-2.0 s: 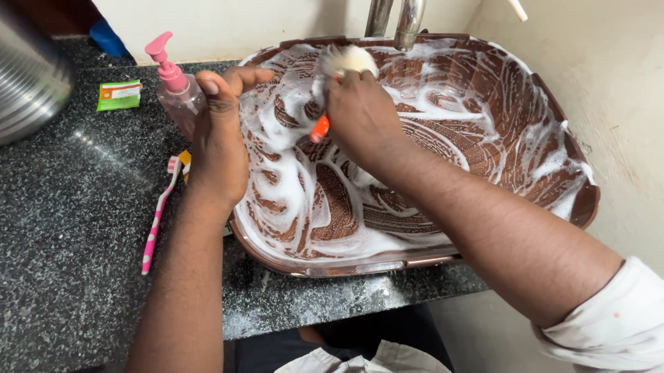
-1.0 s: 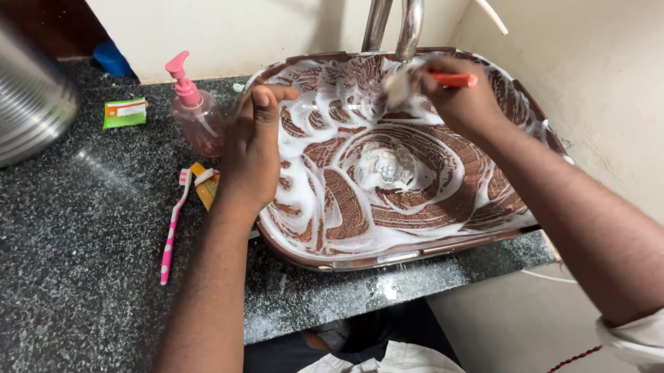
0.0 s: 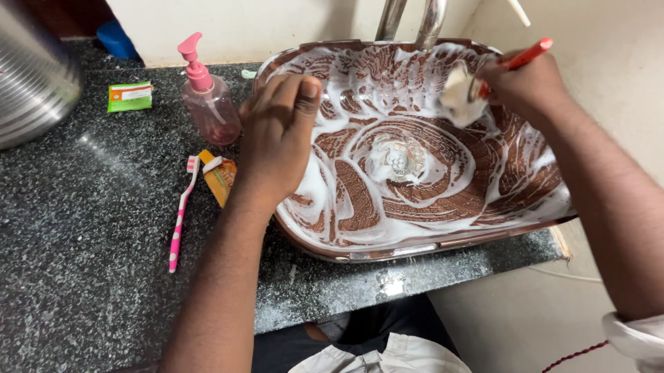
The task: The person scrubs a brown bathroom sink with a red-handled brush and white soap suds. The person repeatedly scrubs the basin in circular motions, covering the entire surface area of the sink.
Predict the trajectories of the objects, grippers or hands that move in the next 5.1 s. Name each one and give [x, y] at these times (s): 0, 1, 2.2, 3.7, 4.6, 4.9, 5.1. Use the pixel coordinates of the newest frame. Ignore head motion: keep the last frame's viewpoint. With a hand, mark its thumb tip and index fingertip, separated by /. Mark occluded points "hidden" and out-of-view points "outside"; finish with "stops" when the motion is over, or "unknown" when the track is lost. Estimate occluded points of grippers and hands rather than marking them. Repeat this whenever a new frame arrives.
red-handled brush: [491, 77] [540, 123] [475, 178] [369, 135] [484, 144] [453, 175] [406, 176]
left hand: [304, 83]/[311, 106] [310, 87]/[317, 101] [313, 83]/[318, 96] [312, 86]/[316, 103] [317, 90]/[316, 98] stops
right hand: [490, 62]/[491, 72] [528, 128]/[533, 135] [463, 168]/[459, 172] [364, 139]/[367, 147] [477, 147]/[469, 150] [453, 198]/[437, 196] [408, 200]/[391, 200]

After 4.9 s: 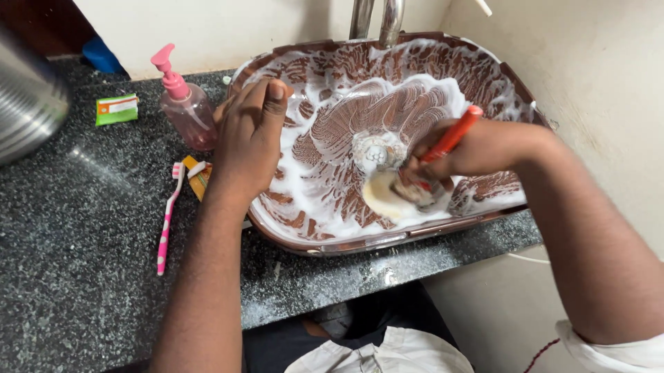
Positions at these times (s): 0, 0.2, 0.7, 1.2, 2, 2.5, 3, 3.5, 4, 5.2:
red-handled brush: [426, 164] [379, 168] [339, 147] [320, 137] [322, 105] [378, 81] [453, 87] [490, 123] [429, 172] [337, 173]
left hand: [273, 85]/[287, 98] [274, 87]/[286, 104] [267, 87]/[287, 95] [259, 87]/[284, 96] [259, 85]/[276, 78] [258, 84]/[277, 86] [267, 85]/[281, 91] [269, 84]/[284, 93] [266, 85]/[283, 92] [217, 90]/[277, 82]
right hand: [427, 186]/[413, 185] [382, 190]/[367, 192] [336, 157]/[328, 159] [319, 141]/[313, 139] [330, 120]/[325, 113] [375, 100]/[369, 93] [461, 88]/[473, 91] [480, 132]/[476, 133] [420, 185]/[410, 194] [340, 184]/[321, 189]

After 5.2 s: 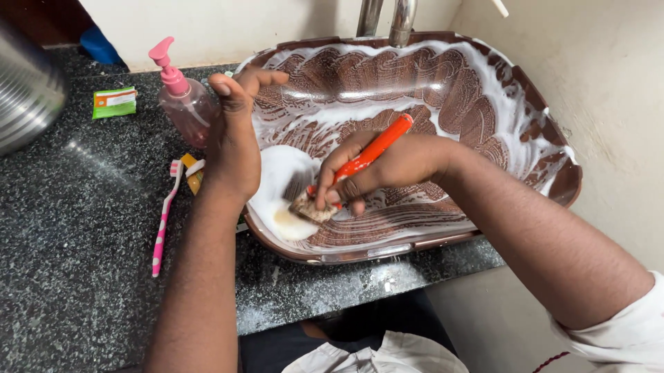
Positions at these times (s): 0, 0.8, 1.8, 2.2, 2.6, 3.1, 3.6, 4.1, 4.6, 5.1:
red-handled brush: [338, 178] [301, 102] [310, 97] [327, 97] [369, 75] [352, 132] [347, 157] [404, 122] [360, 111] [381, 143]
left hand: [213, 90]/[278, 80] [200, 88]/[272, 70] [245, 84]/[267, 69] [250, 83]/[269, 73] [250, 78]/[271, 75] [244, 79]/[269, 76] [246, 75]/[272, 79] [246, 79]/[275, 88] [246, 80]/[270, 82] [249, 79]/[275, 87]
right hand: [342, 190]/[321, 195] [292, 117]/[283, 119] [312, 108]/[310, 94] [328, 111]/[329, 99] [346, 92]/[362, 101] [346, 145]/[339, 151] [348, 185]/[333, 189] [389, 134]/[403, 133] [337, 118]/[345, 125] [360, 152]/[378, 154]

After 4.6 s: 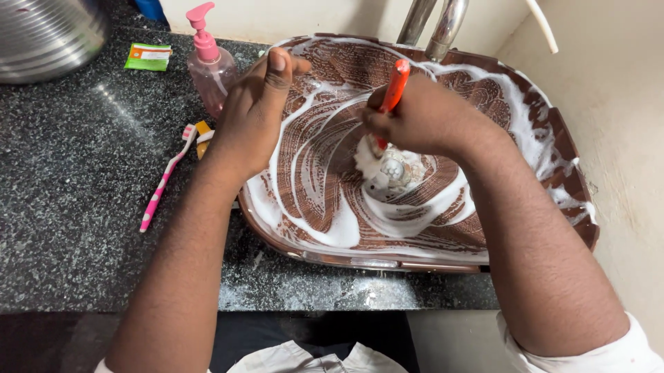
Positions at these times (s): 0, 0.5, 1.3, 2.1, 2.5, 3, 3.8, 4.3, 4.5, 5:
red-handled brush: [385, 116] [400, 154] [375, 173] [342, 117] [349, 163] [332, 130] [335, 121] [318, 116] [320, 109] [324, 101]
left hand: [272, 58]/[301, 68] [276, 58]/[304, 74] [277, 59]/[306, 74] [252, 50]/[305, 68] [247, 48]/[301, 68] [190, 53]/[290, 47] [197, 51]/[293, 50] [194, 53]/[291, 46] [197, 53]/[290, 47] [238, 50]/[300, 55]
right hand: [360, 118]/[367, 128] [376, 159]/[395, 165] [349, 179]/[349, 186] [325, 120]/[323, 130] [329, 171]/[327, 186] [319, 133]/[317, 144] [318, 118]/[316, 131] [302, 117]/[300, 123] [302, 111]/[300, 108] [312, 117]/[310, 106]

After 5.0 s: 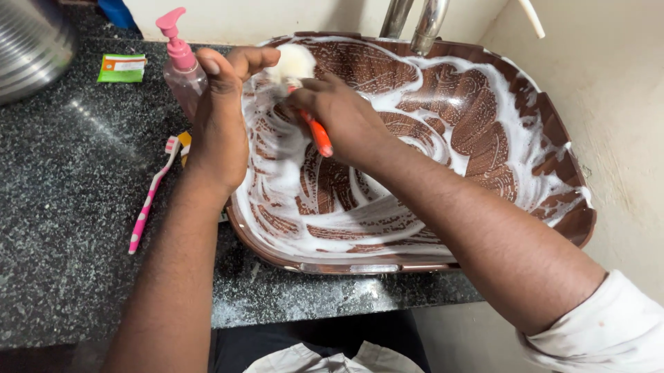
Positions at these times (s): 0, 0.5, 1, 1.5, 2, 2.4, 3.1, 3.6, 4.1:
red-handled brush: [305, 104] [320, 102] [351, 80] [386, 73] [434, 82] [472, 80] [491, 148] [444, 120] [357, 116]
left hand: [202, 63]/[274, 59] [222, 54]/[280, 69] [227, 59]/[280, 72] [225, 51]/[277, 68] [222, 52]/[277, 68] [222, 49]/[275, 67] [261, 56]/[286, 76] [294, 78]/[290, 93] [294, 77]/[287, 92]
right hand: [294, 121]/[291, 110] [325, 116]/[317, 110] [357, 103]/[349, 93] [381, 91]/[378, 83] [425, 104]/[423, 93] [461, 94]/[460, 91] [478, 156]/[481, 157] [433, 127]/[428, 129] [351, 132]/[347, 135]

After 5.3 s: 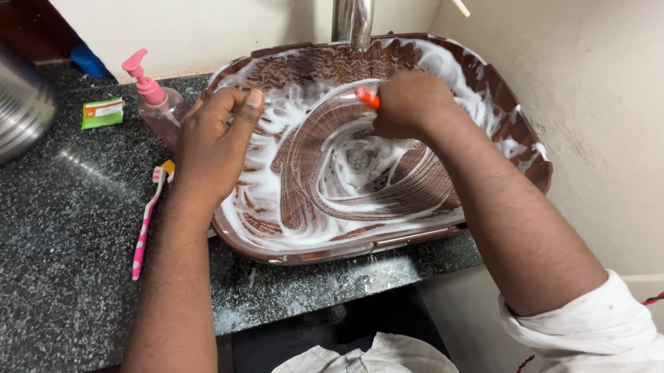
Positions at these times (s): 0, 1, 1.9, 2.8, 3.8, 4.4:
red-handled brush: [384, 112] [347, 127] [313, 111] [283, 147] [277, 113] [256, 97]
left hand: [260, 96]/[254, 113] [258, 96]/[254, 113] [240, 89]/[249, 113] [213, 80]/[236, 114] [218, 81]/[238, 94] [180, 79]/[212, 70]
right hand: [388, 124]/[399, 124] [329, 130]/[331, 141] [300, 128]/[299, 118] [280, 165]/[277, 171] [261, 120]/[264, 129] [244, 105]/[248, 109]

